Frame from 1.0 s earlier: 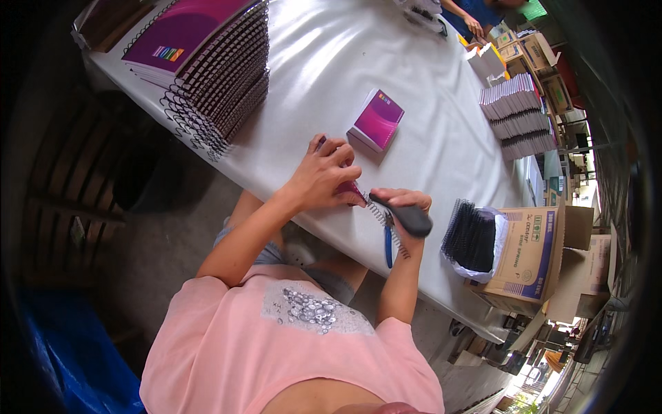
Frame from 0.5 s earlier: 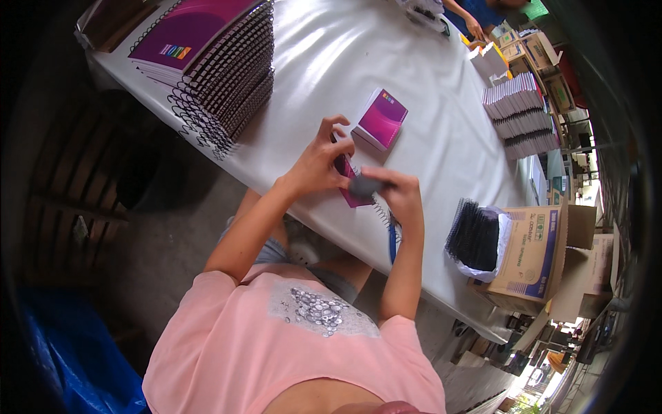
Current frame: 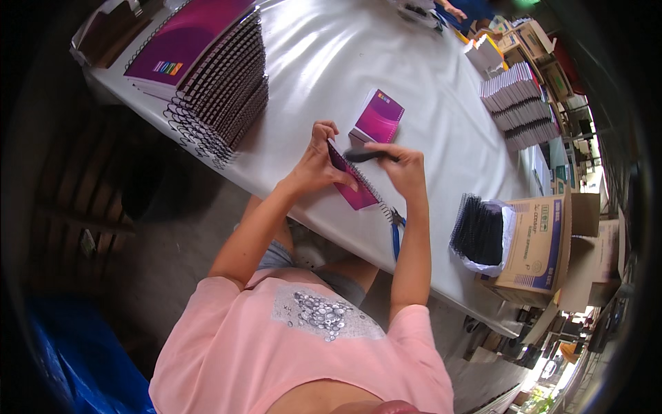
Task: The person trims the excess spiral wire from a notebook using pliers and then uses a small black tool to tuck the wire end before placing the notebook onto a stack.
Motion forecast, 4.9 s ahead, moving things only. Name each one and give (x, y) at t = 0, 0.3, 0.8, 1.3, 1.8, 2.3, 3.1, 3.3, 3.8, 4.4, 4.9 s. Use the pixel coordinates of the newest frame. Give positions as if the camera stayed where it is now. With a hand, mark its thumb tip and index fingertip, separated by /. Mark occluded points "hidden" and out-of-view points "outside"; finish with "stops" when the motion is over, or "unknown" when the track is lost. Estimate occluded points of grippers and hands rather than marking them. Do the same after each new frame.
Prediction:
purple spiral notebook: (351, 180) (349, 179) (347, 178) (351, 161) (363, 154) (374, 160) (184, 62) (199, 41) (191, 37) stops
purple spiral notebook: (380, 116) (380, 116) (380, 116) (380, 116) (380, 116) (380, 116) (380, 116) (380, 116) (380, 116) (402, 107) (337, 175)
small black tool: (366, 154) (376, 154) (387, 167) stops
blue-handled pliers: (396, 230) (396, 230) (396, 230) (381, 206) (355, 212) (408, 235) stops
left hand: (356, 189)/(331, 138) (354, 189)/(330, 137) (340, 161)/(326, 149) (355, 169)/(325, 114) (349, 169)/(325, 121) (327, 141)/(317, 106) (140, 86)/(132, 60) (153, 87)/(141, 56) (127, 86)/(124, 62) (347, 202)/(338, 163) (368, 201)/(349, 173)
right hand: (377, 163)/(369, 148) (368, 163)/(360, 146) (401, 220)/(421, 199) (369, 217)/(380, 193) (359, 216)/(354, 191) (394, 202)/(414, 177) (148, 24)/(104, 24) outside (274, 0)/outside (397, 136)/(411, 131) (448, 203)/(467, 192)

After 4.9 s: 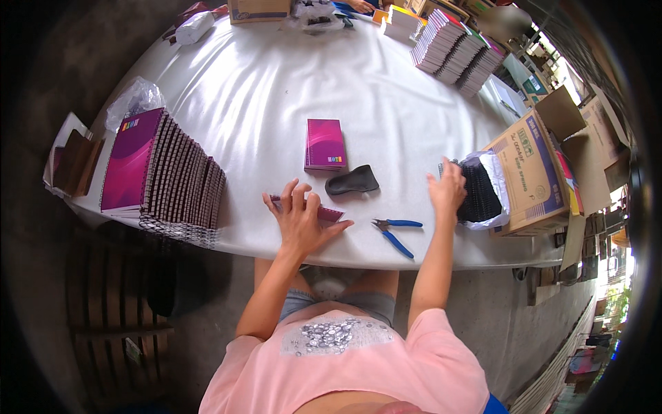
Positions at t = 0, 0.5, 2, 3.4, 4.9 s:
small black tool: (353, 182) (353, 182) (353, 182) (341, 203) (303, 200)
black spiral wire coil: hidden (449, 175) (369, 209) (361, 231) (339, 208)
left hand: (347, 219)/(317, 204) (343, 213)/(319, 204) (345, 216)/(320, 204) (340, 222)/(311, 206) (331, 214)/(291, 180)
right hand: (427, 181)/(440, 163) (455, 173)/(455, 157) (355, 216)/(351, 209) (356, 202)/(344, 200) (327, 189)/(312, 180)

